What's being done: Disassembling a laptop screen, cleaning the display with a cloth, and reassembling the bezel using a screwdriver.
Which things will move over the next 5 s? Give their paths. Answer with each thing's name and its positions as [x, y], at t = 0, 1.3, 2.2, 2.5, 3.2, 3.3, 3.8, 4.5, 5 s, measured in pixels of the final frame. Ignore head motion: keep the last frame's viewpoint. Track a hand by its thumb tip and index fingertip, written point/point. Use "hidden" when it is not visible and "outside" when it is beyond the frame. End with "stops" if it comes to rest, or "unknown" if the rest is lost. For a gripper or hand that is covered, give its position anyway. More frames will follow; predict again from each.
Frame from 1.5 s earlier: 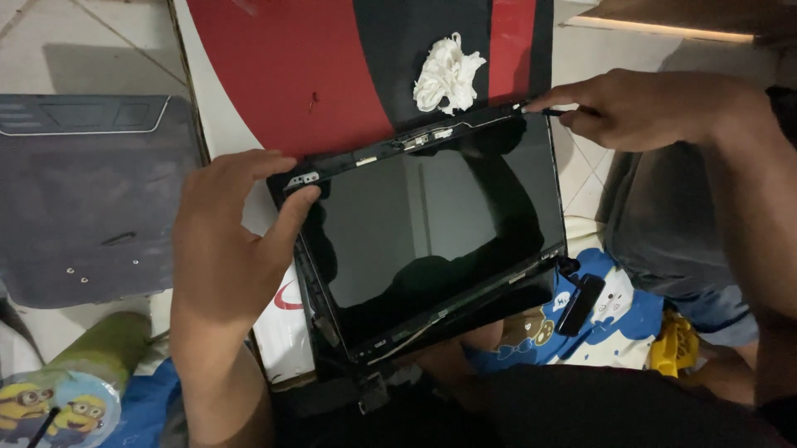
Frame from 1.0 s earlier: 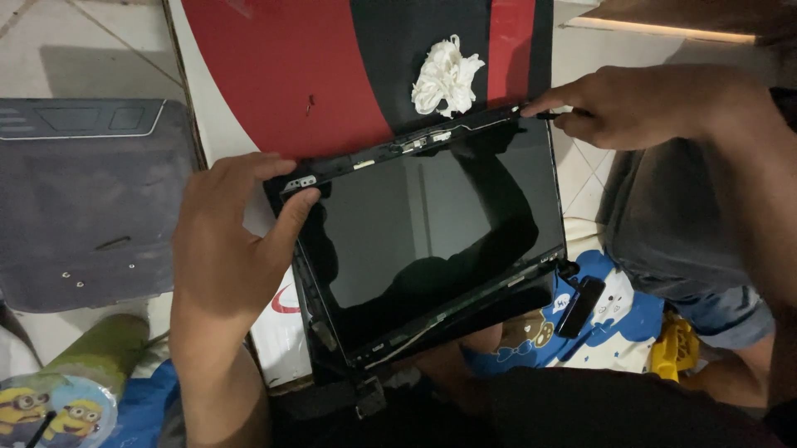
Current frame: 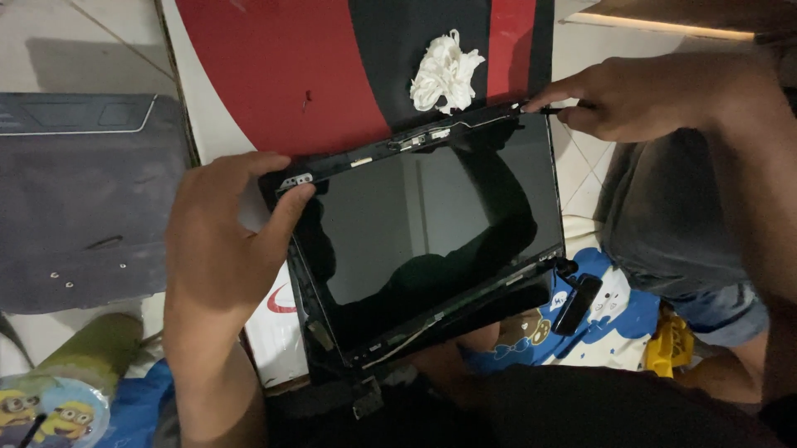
black precision screwdriver: [563, 111] [568, 97] [555, 96] [545, 96] [562, 96] [558, 95] [568, 97] [559, 98] [556, 97]
right hand: [581, 111]/[541, 109] [573, 107]/[573, 100] [584, 79]/[593, 78] [579, 87]/[583, 86] [584, 97]/[570, 94] [575, 98]/[581, 103] [571, 95]/[579, 100] [577, 100]/[574, 106] [578, 103]/[574, 102]

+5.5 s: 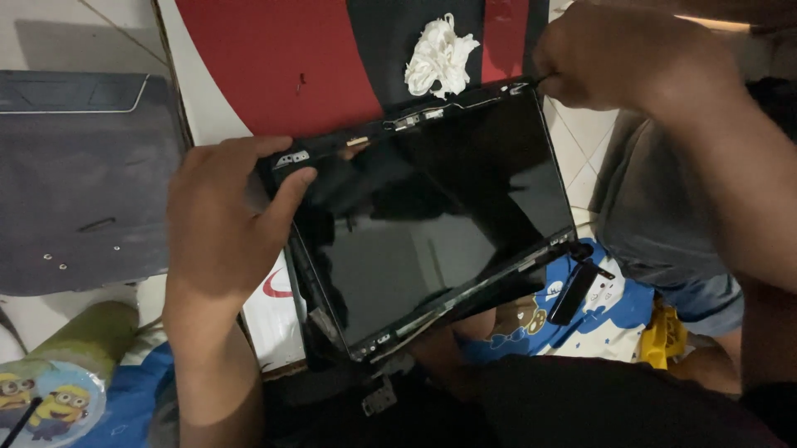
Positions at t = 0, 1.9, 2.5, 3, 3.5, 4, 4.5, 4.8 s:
black precision screwdriver: [542, 81] hidden hidden hidden hidden outside outside [418, 413]
laptop screen assembly: [426, 217] [450, 205] [438, 218] stops
tiny silver screw: hidden hidden hidden hidden hidden outside [372, 445] [365, 404]
left hand: [306, 182]/[284, 145] [310, 190]/[290, 142] [54, 271]/[54, 258] [81, 266]/[74, 257] [361, 399]/[344, 405] outside outside [358, 416]/[346, 428]

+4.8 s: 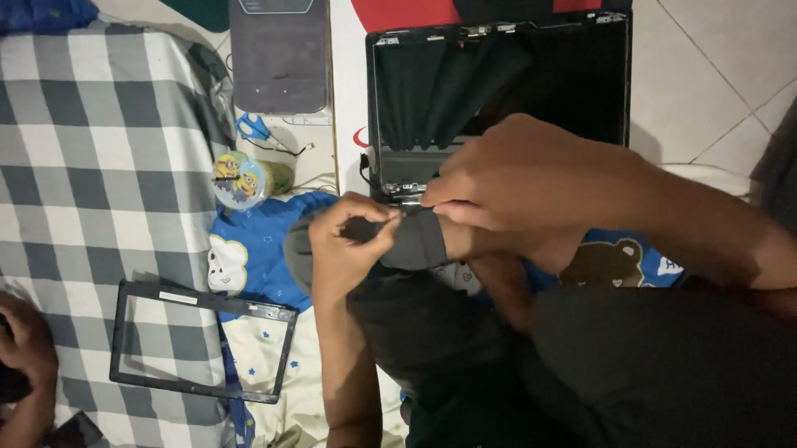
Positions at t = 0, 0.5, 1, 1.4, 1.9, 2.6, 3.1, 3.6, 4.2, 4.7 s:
black precision screwdriver: [426, 207] [458, 182] [461, 210] [463, 212] [437, 218] [423, 189] [418, 189] [419, 184] [418, 169] [414, 181]
tiny silver screw: [401, 213] [408, 199] [396, 229] [397, 232] [416, 223] hidden hidden hidden hidden hidden
left hand: [396, 223]/[383, 219] [404, 215]/[399, 202] [395, 234]/[387, 228] [398, 238]/[390, 235] [415, 235]/[410, 220] [416, 198]/[415, 185] [416, 195]/[410, 181] [411, 198]/[407, 193] [389, 192]/[396, 179] [395, 175]/[400, 163]
right hand: [460, 217]/[462, 209] [460, 191]/[442, 187] [473, 228]/[445, 211] [473, 229]/[444, 213] [468, 214]/[463, 214] [436, 189]/[452, 185] [434, 189]/[440, 188] [411, 188]/[422, 185] [413, 184]/[414, 183] [395, 193]/[399, 191]

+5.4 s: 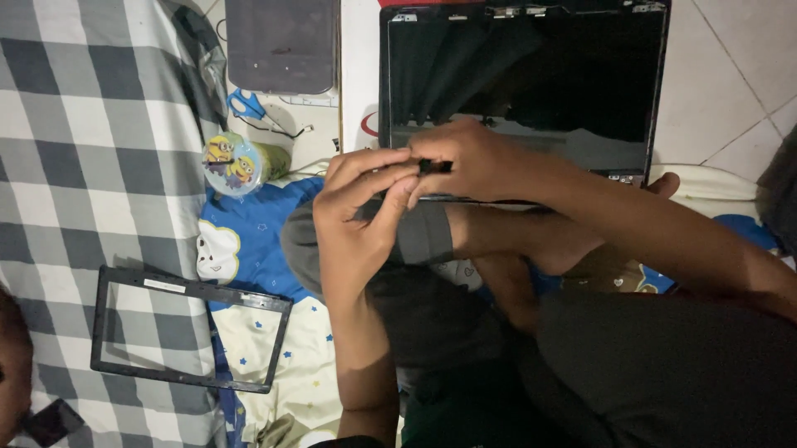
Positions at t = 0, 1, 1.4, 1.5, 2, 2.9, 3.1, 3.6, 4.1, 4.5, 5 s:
black precision screwdriver: [430, 165] [429, 171] [424, 174] [427, 175] [413, 174] [413, 168] [428, 170] [424, 171] [410, 175] [416, 174] [417, 176]

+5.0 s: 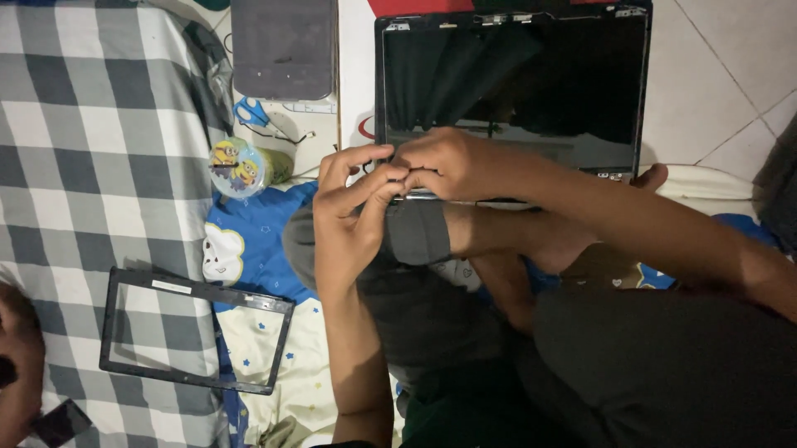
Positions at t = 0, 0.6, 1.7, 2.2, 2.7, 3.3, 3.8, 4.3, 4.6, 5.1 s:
black precision screwdriver: [415, 172] [411, 169] [485, 104] [529, 115] [578, 130] [747, 110] [670, 125] [672, 130] [670, 135] [666, 144]
tiny silver screw: hidden hidden hidden [422, 158] [455, 150] [597, 157] hidden hidden hidden hidden
left hand: [400, 179]/[408, 172] [395, 172]/[403, 160] [257, 76]/[255, 77] [402, 168]/[406, 156] [451, 162]/[456, 146] [582, 169]/[586, 161] [617, 155]/[620, 138] [605, 159]/[620, 128] [607, 158]/[619, 132] [611, 157]/[624, 140]
right hand: [402, 184]/[417, 187] [402, 184]/[401, 186] [475, 114]/[472, 101] [552, 110]/[554, 92] [585, 135]/[604, 113] [733, 107]/[733, 107] [665, 127]/[651, 126] [662, 135]/[642, 133] [659, 141]/[638, 136] [661, 147]/[637, 143]

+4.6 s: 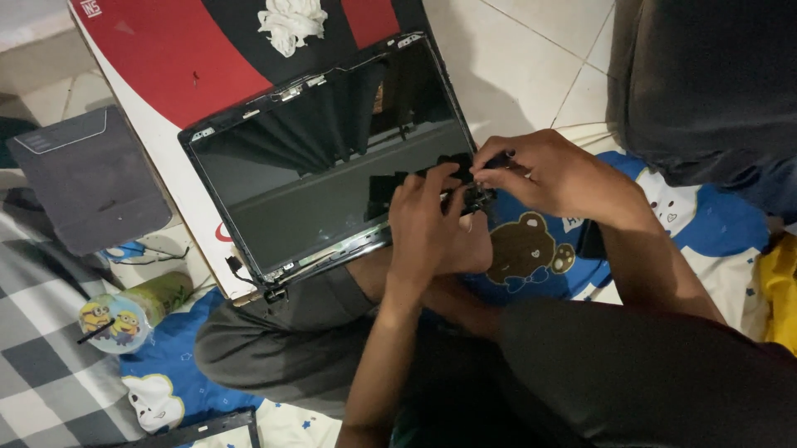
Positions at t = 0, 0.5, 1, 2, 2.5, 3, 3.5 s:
black precision screwdriver: [493, 163] [495, 169] [501, 166] [507, 158] [596, 141] [637, 148] [681, 155]
left hand: [463, 189]/[458, 168] [465, 188]/[466, 172] [465, 186]/[465, 175] [461, 188]/[460, 175] [441, 213]/[439, 195] [444, 206]/[417, 180] [523, 187]/[510, 162]
right hand: [486, 172]/[471, 172] [492, 175]/[475, 175] [498, 171]/[477, 170] [501, 169]/[490, 165] [606, 131]/[596, 135] [580, 246]/[586, 218] [682, 136]/[647, 154]

